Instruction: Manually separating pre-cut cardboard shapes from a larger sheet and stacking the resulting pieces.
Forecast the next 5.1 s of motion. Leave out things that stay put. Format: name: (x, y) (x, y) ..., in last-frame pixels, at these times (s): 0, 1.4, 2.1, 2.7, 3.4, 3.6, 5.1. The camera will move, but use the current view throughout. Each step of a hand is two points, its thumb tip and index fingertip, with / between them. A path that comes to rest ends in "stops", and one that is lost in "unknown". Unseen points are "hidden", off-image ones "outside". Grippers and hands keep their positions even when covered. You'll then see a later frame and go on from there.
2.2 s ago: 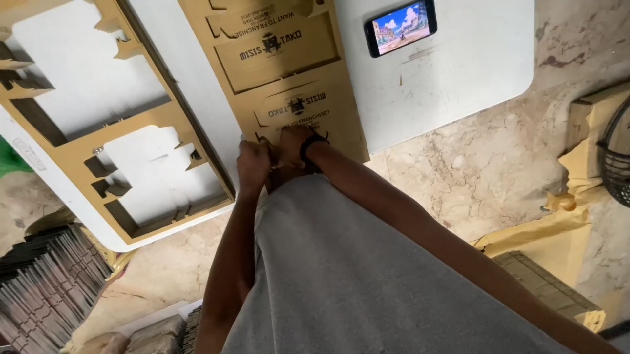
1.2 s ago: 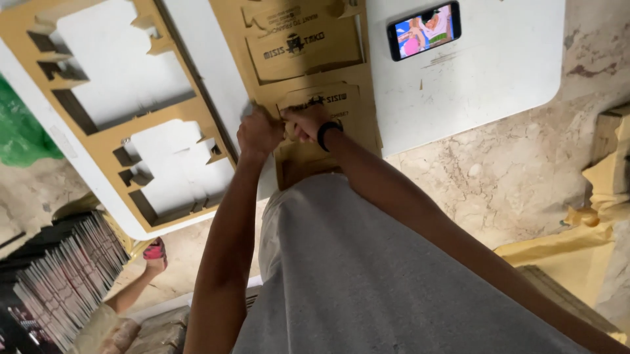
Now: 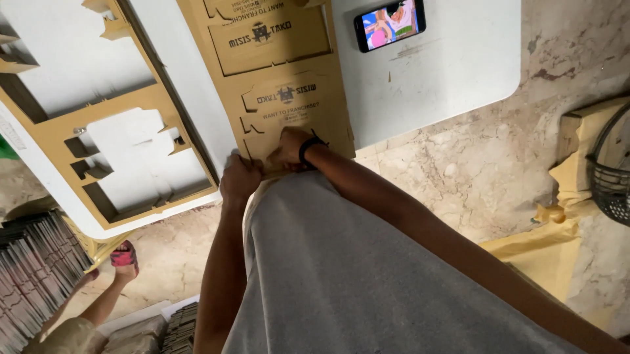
left hand: (260, 161)/(243, 165) (259, 179)/(275, 175) (254, 171)/(257, 172) (323, 146)/(316, 103) (319, 140)/(332, 94) (322, 143)/(329, 95) (329, 84)/(278, 50)
right hand: (270, 160)/(283, 167) (292, 154)/(307, 150) (301, 143)/(311, 149) (350, 146)/(347, 154) (350, 138)/(344, 157) (352, 151)/(353, 159) (334, 73)/(339, 81)

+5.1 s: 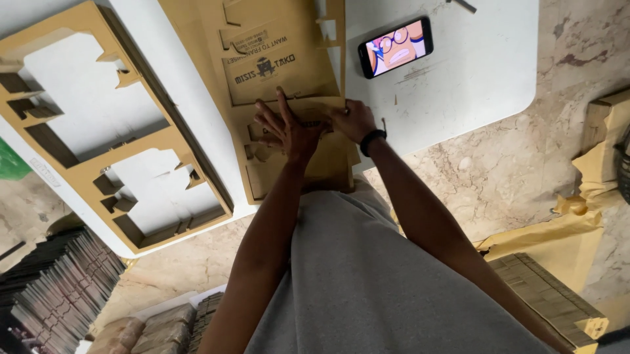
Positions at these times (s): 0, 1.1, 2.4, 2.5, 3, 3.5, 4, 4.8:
brown cardboard offcut frame: (285, 103) (279, 106) (276, 104) (275, 104) (274, 104) (275, 104) (279, 107) (274, 110)
bunch of printed box cutouts: (297, 148) (293, 152) (290, 150) (289, 150) (285, 151) (285, 153) (288, 155) (282, 153)
left hand: (329, 118)/(277, 91) (330, 129)/(284, 103) (332, 127)/(283, 102) (325, 126)/(281, 102) (321, 129)/(279, 104) (328, 159)/(312, 118) (332, 159)/(313, 118) (327, 165)/(315, 119)
right hand: (332, 109)/(337, 115) (340, 141)/(344, 139) (331, 140)/(348, 150) (332, 143)/(345, 151) (324, 149)/(335, 135) (329, 140)/(330, 156) (334, 135)/(338, 147) (322, 120)/(325, 131)

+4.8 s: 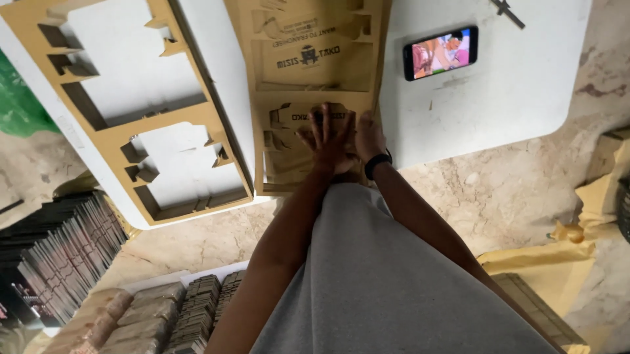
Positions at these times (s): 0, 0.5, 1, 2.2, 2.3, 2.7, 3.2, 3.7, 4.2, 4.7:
brown cardboard offcut frame: (313, 97) (314, 98) (312, 96) (315, 77) (322, 71) (348, 85) (367, 123) (330, 181) (210, 173) (126, 174)
left hand: (355, 160)/(352, 112) (349, 149)/(351, 111) (360, 158)/(350, 110) (266, 108)/(260, 68) (265, 100)/(261, 61) (284, 131)/(291, 109) (324, 216)/(329, 204) (304, 280)/(299, 267) (161, 256)/(106, 252) (43, 253)/outside
right hand: (362, 114)/(359, 126) (365, 112)/(363, 118) (364, 107)/(359, 116) (391, 97)/(379, 115) (398, 98)/(383, 116) (442, 127)/(419, 138) (467, 140)/(434, 151) (381, 194)/(398, 152) (293, 185)/(283, 160) (189, 196)/(179, 165)

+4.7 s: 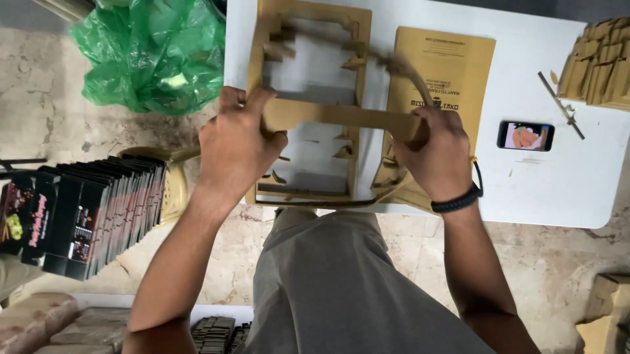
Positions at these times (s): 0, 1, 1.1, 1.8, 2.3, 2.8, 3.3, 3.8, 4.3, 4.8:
brown cardboard offcut frame: (340, 115) (313, 114) (313, 116) (309, 112) (309, 110) (307, 115) (311, 104) stops
bunch of printed box cutouts: (418, 177) (418, 177) (418, 177) (418, 177) (418, 177) (418, 177) (418, 177) (429, 172) (420, 176) (427, 196)
left hand: (274, 140)/(270, 98) (277, 129)/(269, 93) (272, 128)/(270, 101) (272, 120)/(266, 97) (280, 125)/(268, 87) (276, 37)/(267, 21) (284, 28)/(251, 1) (395, 196)/(389, 171) (392, 187)/(385, 182) (429, 198)/(419, 188)
right hand: (397, 141)/(418, 110) (345, 129)/(353, 100) (344, 130)/(353, 102) (341, 124)/(350, 115) (341, 123)/(351, 106) (341, 128)/(352, 113) (352, 125)/(368, 105) (448, 200)/(461, 210) (459, 205)/(463, 205) (484, 190)/(485, 181)

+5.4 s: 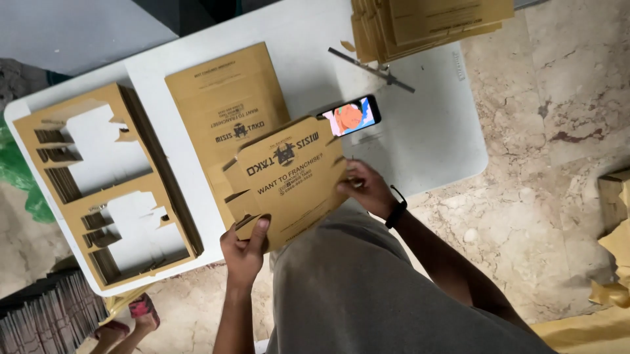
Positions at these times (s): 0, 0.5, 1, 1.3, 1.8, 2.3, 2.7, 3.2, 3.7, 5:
bunch of printed box cutouts: (288, 179) (317, 143) outside outside (444, 9) stops
silver-backed printed cardboard sheets: (234, 123) (234, 123) (234, 123) (234, 123) (242, 141) (249, 144) (255, 158) (257, 157) (246, 162) (255, 165)
left hand: (272, 223)/(269, 236) (292, 183)/(276, 219) (243, 213)/(227, 207) (247, 231)/(224, 224) (242, 228)/(227, 230) (260, 236)/(245, 235) (262, 249)/(254, 246) (256, 237)/(252, 234) (265, 261)/(244, 240) (247, 231)/(250, 233)
right hand: (338, 184)/(343, 163) (350, 178)/(353, 150) (454, 6)/(461, 19) (452, 4)/(449, 37) (346, 121)/(344, 103) (322, 188)/(326, 172) (334, 198)/(337, 185) (330, 196)/(333, 182) (315, 228)/(306, 187) (328, 212)/(332, 195)

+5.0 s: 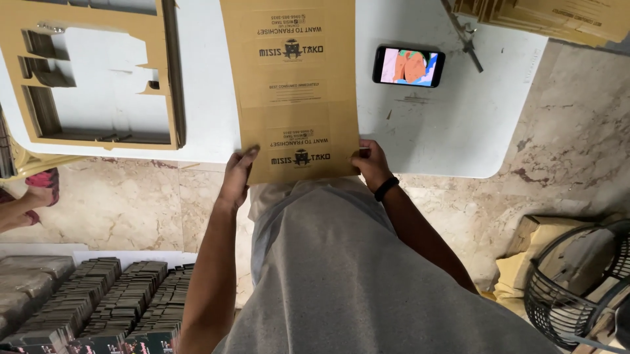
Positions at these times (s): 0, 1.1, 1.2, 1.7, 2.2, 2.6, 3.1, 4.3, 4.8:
silver-backed printed cardboard sheets: (293, 74) (290, 81) (288, 84) (290, 65) (291, 64) (296, 73) (295, 74) (290, 78) (290, 94)
left hand: (260, 145)/(256, 148) (251, 159)/(238, 147) (246, 159)/(237, 149) (241, 112)/(231, 101) (240, 80)/(238, 90) (243, 98)/(236, 98) (236, 93)/(238, 100) (236, 77)/(239, 96) (241, 91)/(242, 91)
right hand: (348, 159)/(355, 144) (357, 125)/(342, 106) (348, 122)/(334, 111) (347, 94)/(350, 98) (339, 80)/(348, 77) (344, 93)/(352, 97) (342, 89)/(351, 100) (348, 92)/(340, 98) (345, 94)/(349, 107)

